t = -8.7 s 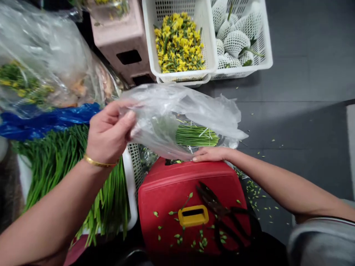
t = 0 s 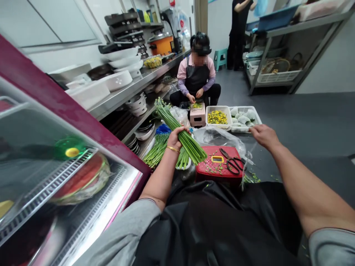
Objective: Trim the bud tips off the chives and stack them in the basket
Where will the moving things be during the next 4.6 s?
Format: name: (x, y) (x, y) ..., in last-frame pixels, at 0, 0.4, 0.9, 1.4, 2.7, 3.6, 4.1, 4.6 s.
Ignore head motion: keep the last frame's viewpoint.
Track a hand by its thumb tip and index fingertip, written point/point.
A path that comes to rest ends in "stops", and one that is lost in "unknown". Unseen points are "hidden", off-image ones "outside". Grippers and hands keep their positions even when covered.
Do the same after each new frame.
large bunch of budded chives: (180, 134) (186, 131) (213, 123) (207, 136) (215, 146) (213, 149) (207, 149) (192, 151)
left hand: (185, 128)/(183, 126) (197, 141)/(194, 137) (212, 154)/(210, 144) unknown

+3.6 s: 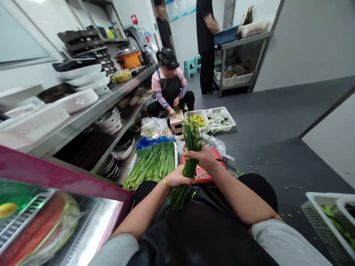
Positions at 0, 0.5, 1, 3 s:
large bunch of budded chives: (189, 163) (182, 165) (171, 168) (165, 168)
left hand: (197, 183)/(194, 176) (181, 184)/(193, 172) (177, 172)/(177, 170) (174, 163)/(172, 164)
right hand: (185, 153)/(185, 148) (179, 149)/(184, 150) (201, 134)/(199, 134) (249, 105)/(249, 113)

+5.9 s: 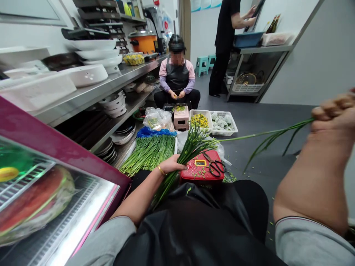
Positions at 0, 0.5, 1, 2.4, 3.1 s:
large bunch of budded chives: (179, 163) (178, 163) (178, 157) (179, 151) (180, 151)
small handful of budded chives: (297, 127) (283, 129) (267, 130) hidden (224, 145)
left hand: (188, 169)/(183, 166) (185, 171)/(181, 167) (186, 159)/(183, 156) (181, 152)/(181, 147) (182, 153)/(182, 149)

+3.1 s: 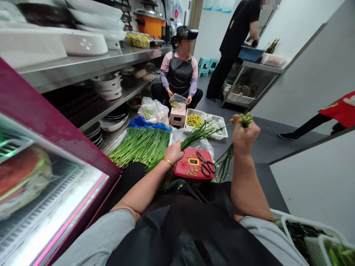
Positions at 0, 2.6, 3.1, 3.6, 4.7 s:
large bunch of budded chives: (180, 148) (176, 147) (181, 150) (173, 145) (183, 153)
small handful of budded chives: (231, 148) hidden (218, 133) (279, 123) (208, 126)
left hand: (182, 150)/(182, 146) (182, 149)/(183, 147) (184, 152)/(186, 149) (182, 145)/(180, 144) (188, 156)/(196, 153)

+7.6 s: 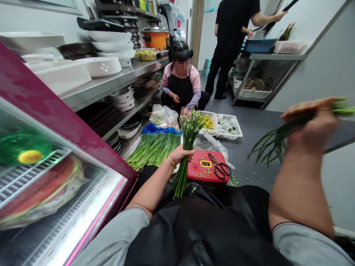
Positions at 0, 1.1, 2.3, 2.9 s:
small handful of budded chives: (288, 129) (268, 139) (248, 137) hidden
left hand: (197, 152)/(191, 153) (199, 154)/(195, 154) (198, 154)/(194, 156) (193, 160)/(190, 160)
right hand: (326, 91)/(311, 111) (286, 98)/(283, 112) (241, 118)/(239, 116) unknown

